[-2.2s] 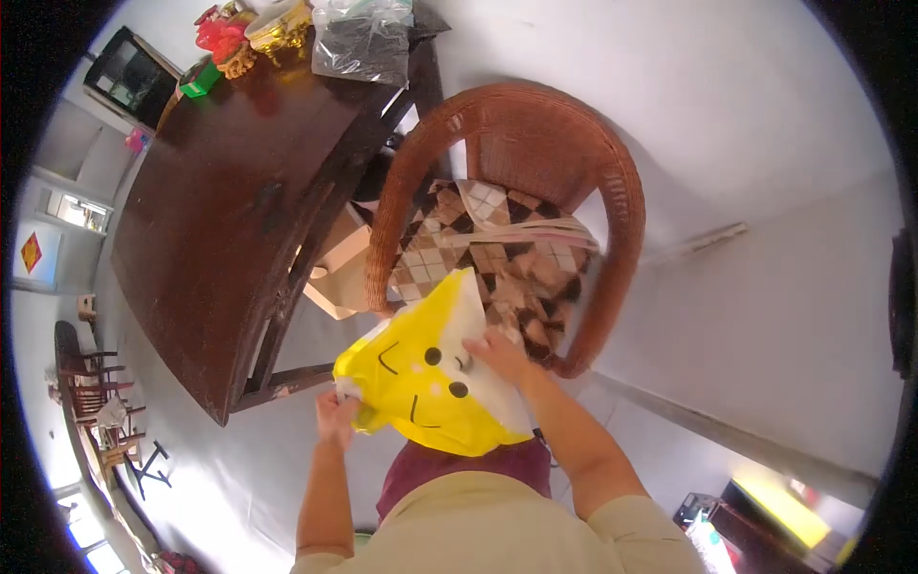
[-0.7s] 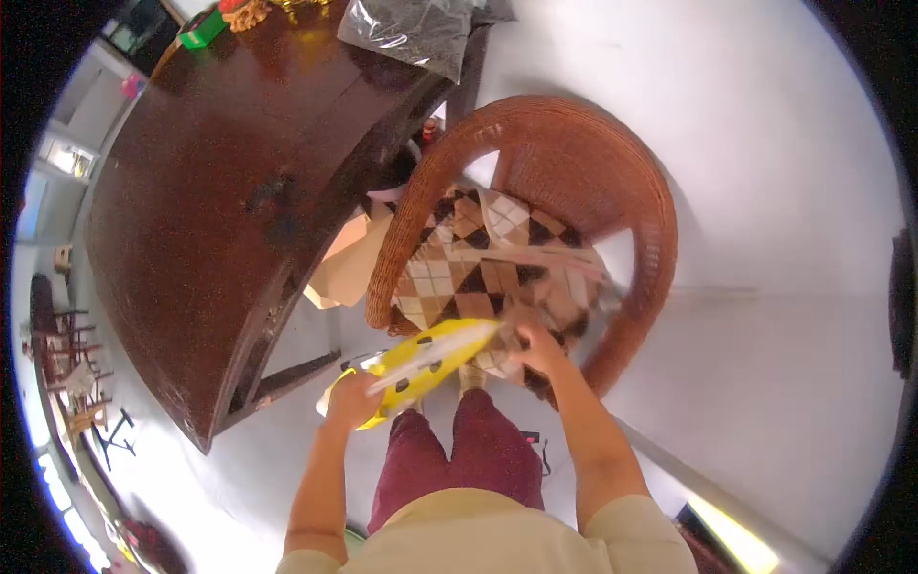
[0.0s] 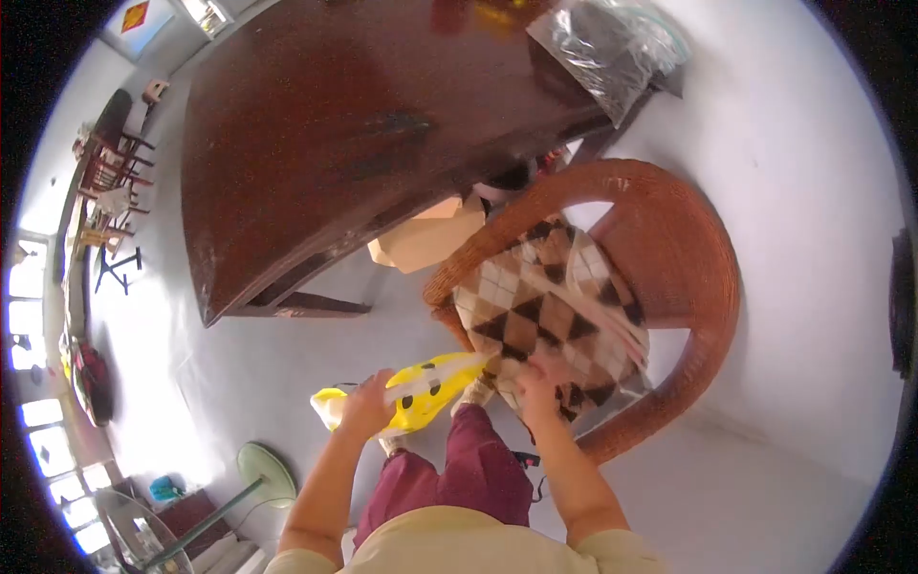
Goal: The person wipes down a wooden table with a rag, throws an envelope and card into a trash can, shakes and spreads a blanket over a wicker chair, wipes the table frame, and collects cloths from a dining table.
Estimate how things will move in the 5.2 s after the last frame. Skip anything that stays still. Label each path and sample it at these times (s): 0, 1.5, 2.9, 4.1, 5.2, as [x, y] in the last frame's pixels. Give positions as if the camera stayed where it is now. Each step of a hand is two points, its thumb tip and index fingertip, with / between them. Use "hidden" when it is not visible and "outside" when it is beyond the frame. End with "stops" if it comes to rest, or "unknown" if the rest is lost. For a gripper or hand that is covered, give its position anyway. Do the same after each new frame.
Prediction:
yellow and white cartoon-face bag: [413, 392] [135, 377] [107, 153] [180, 43] [207, 5]
small tan-brown cloth: [528, 376] [182, 364] [151, 159] [193, 62] [223, 25]
left hand: [391, 397]/[390, 380] [138, 391]/[135, 379] [111, 161]/[101, 148] [177, 54]/[181, 44] [200, 7]/[206, 6]
right hand: [519, 371]/[520, 364] [138, 401]/[128, 366] [118, 144]/[124, 139] [176, 43]/[182, 39] [207, 9]/[215, 4]

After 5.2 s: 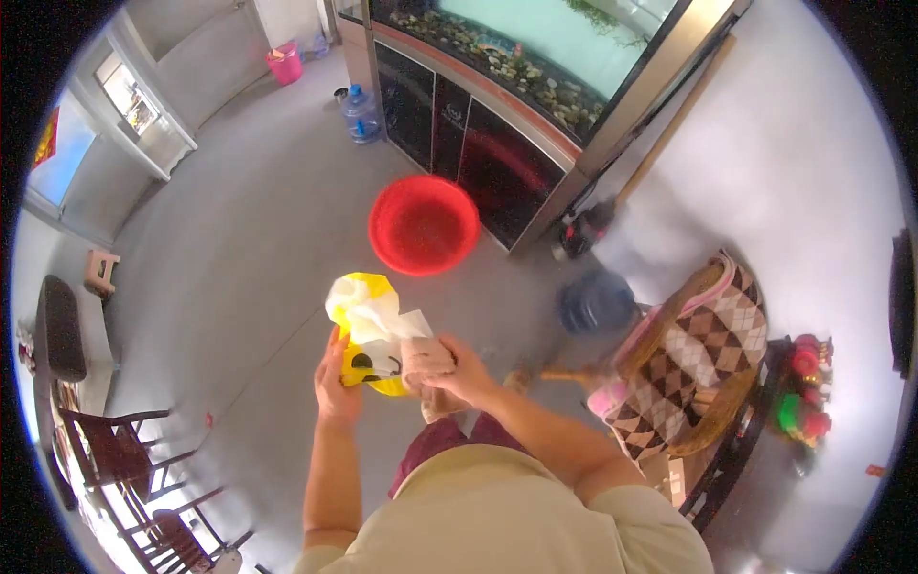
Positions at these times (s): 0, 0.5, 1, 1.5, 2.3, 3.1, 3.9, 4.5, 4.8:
yellow and white cartoon-face bag: [369, 333] [396, 324] [286, 306] [227, 219] [122, 224] [78, 257] [52, 331] [48, 357] [47, 381]
small tan-brown cloth: [430, 373] [442, 345] [347, 344] [278, 254] [153, 223] [87, 245] [53, 302] [46, 333] [45, 356]
left hand: [347, 351]/[350, 327] [413, 385]/[355, 317] [270, 338]/[262, 318] [231, 254]/[218, 233] [111, 241]/[119, 226] [74, 265]/[79, 265] [50, 334]/[50, 338] [47, 359]/[48, 366] [46, 383]/[47, 390]
right hand: [421, 378]/[429, 346] [442, 352]/[437, 307] [347, 356]/[340, 327] [262, 218]/[264, 225] [141, 211]/[141, 222] [85, 251]/[86, 255] [49, 298]/[52, 306] [41, 329]/[46, 337] [41, 354]/[45, 358]

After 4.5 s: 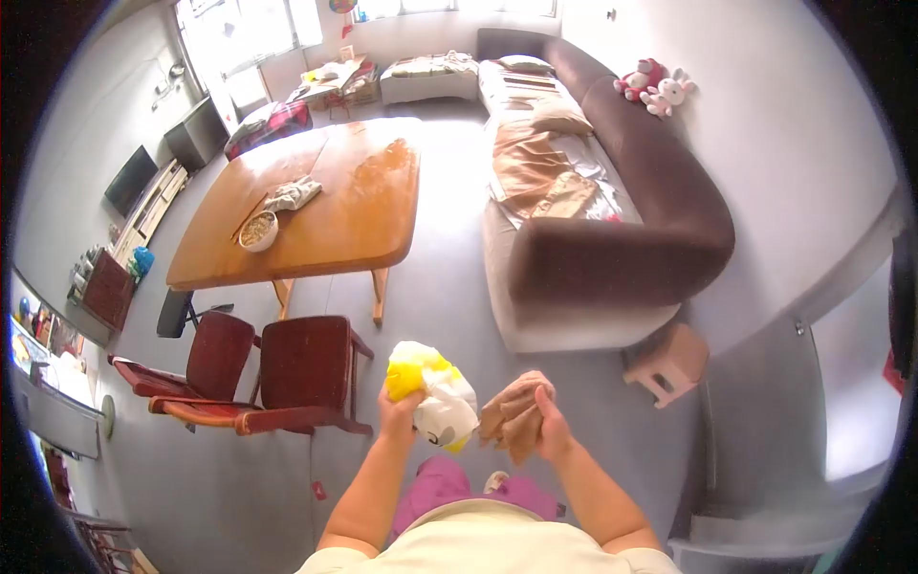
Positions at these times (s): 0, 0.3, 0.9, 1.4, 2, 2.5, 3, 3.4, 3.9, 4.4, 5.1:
yellow and white cartoon-face bag: [433, 395] [418, 297] [466, 207] [467, 197] [407, 186] [380, 184] [344, 193] [327, 202] [314, 222] [309, 230] [313, 242]
small tan-brown cloth: [514, 413] [488, 324] [534, 230] [530, 204] [461, 197] [426, 174] [398, 166] [375, 159] [300, 147] [294, 186] [374, 204]
grey-beige rag: [293, 194] [293, 194] [293, 194] [293, 194] [293, 194] [293, 194] [293, 194] [293, 194] [293, 194] [283, 202] [362, 224]
left hand: [424, 391]/[415, 369] [409, 293]/[403, 275] [457, 195]/[452, 195] [448, 180]/[450, 189] [386, 169]/[400, 178] [355, 172]/[372, 181] [328, 187]/[329, 194] [316, 197]/[311, 202] [303, 220]/[298, 228] [299, 231]/[294, 239] [302, 242]/[296, 248]
right hand: [545, 385]/[516, 389] [504, 303]/[503, 295] [549, 209]/[534, 212] [547, 187]/[528, 186] [481, 182]/[467, 182] [442, 157]/[438, 160] [411, 150]/[406, 154] [386, 142]/[378, 148] [297, 155]/[301, 138] [300, 199]/[292, 193] [387, 219]/[379, 215]

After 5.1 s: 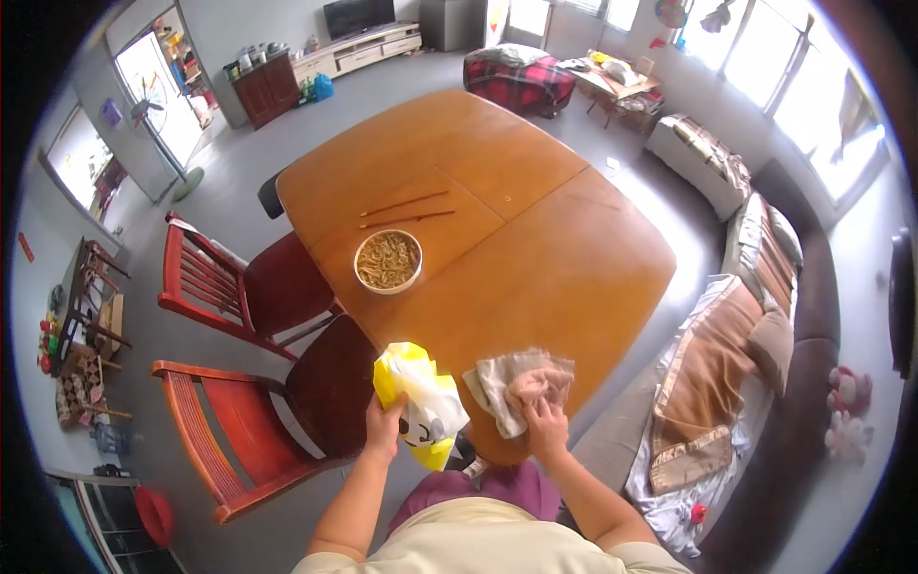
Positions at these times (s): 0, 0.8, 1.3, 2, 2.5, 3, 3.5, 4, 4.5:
yellow and white cartoon-face bag: [420, 403] [363, 535] outside [150, 571] [131, 551] [107, 534] [78, 456] [72, 390] [74, 297]
grey-beige rag: [505, 389] [453, 492] [209, 570] [138, 518] [115, 496] [94, 476] [77, 414] [77, 350] [86, 282]
left hand: [405, 394]/[398, 381] [344, 539]/[337, 518] outside outside [127, 559]/[131, 557] [104, 536]/[107, 538] [75, 457]/[78, 460] [68, 390]/[70, 392] [71, 294]/[73, 295]
right hand: [532, 422]/[528, 407] [484, 527]/[465, 505] outside [121, 511]/[129, 512] [99, 487]/[109, 491] [82, 473]/[88, 474] [66, 406]/[73, 409] [68, 342]/[73, 346] [79, 276]/[83, 277]

